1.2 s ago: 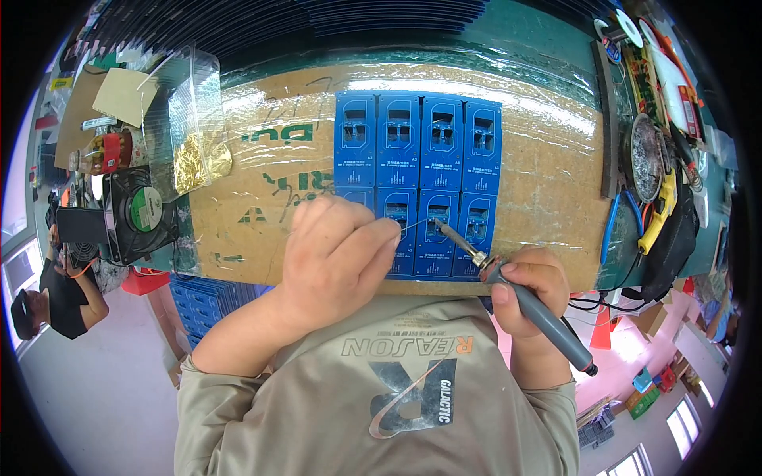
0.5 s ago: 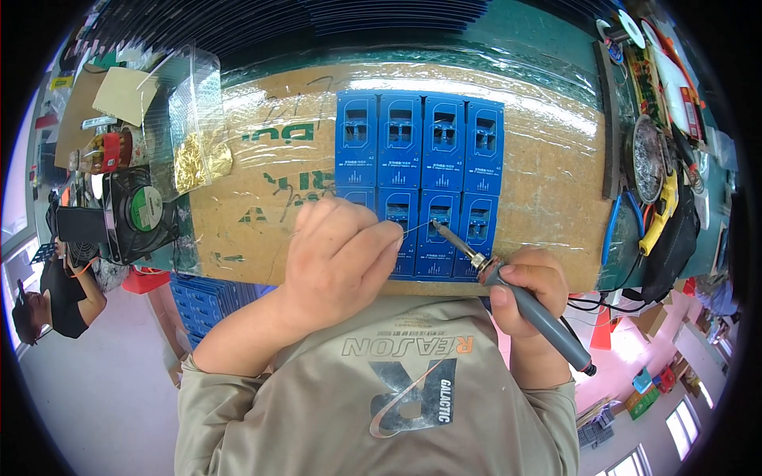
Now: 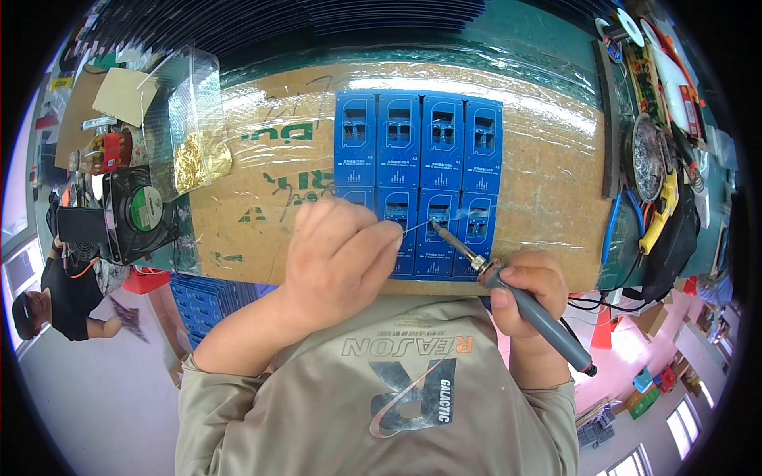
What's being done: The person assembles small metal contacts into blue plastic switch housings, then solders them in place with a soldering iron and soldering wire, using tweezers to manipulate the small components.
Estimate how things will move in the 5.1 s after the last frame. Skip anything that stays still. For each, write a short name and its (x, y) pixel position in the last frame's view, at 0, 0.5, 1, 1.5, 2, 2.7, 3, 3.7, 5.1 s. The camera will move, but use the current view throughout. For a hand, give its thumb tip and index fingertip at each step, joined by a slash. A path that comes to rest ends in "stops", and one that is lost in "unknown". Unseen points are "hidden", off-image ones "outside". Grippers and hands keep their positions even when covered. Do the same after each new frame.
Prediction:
gray-handled soldering iron: (522, 299) (526, 305) (542, 305) (558, 300) (558, 300) (562, 300) (563, 300) (566, 301) (566, 307)
thin solder wire: (414, 227) (422, 234) (429, 227) (455, 232) (455, 231) (456, 228) (456, 229) (462, 230) (462, 235)
left hand: (383, 239)/(395, 231) (394, 245)/(406, 238) (396, 241)/(409, 235) (423, 245)/(438, 239) unknown
right hand: (483, 290)/(508, 273) (488, 294)/(511, 278) (505, 296)/(528, 280) (519, 286)/(540, 275) (513, 288)/(535, 276) (513, 289)/(536, 276) (513, 285)/(536, 274) (515, 289)/(538, 276) (513, 295)/(536, 283)

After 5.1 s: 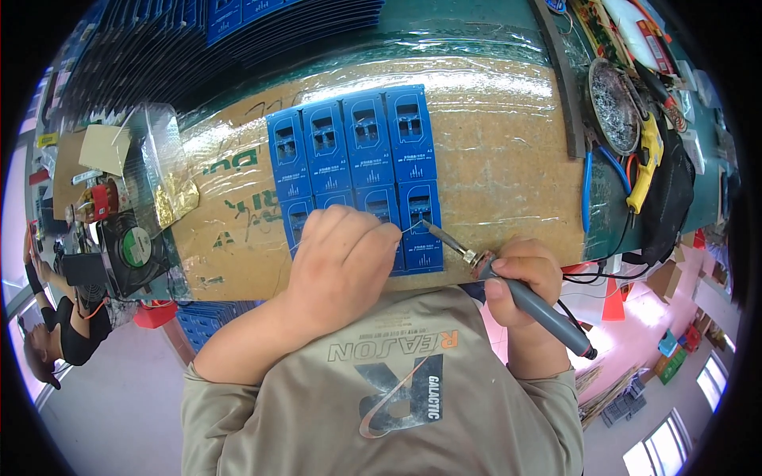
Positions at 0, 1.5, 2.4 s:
gray-handled soldering iron: (516, 288) (696, 165) (692, 163)
left hand: (385, 245)/(396, 235) (260, 201)/(261, 183) (273, 209)/(279, 182)
right hand: (477, 281)/(500, 265) (683, 142)/(688, 144) (457, 173)/(454, 152)

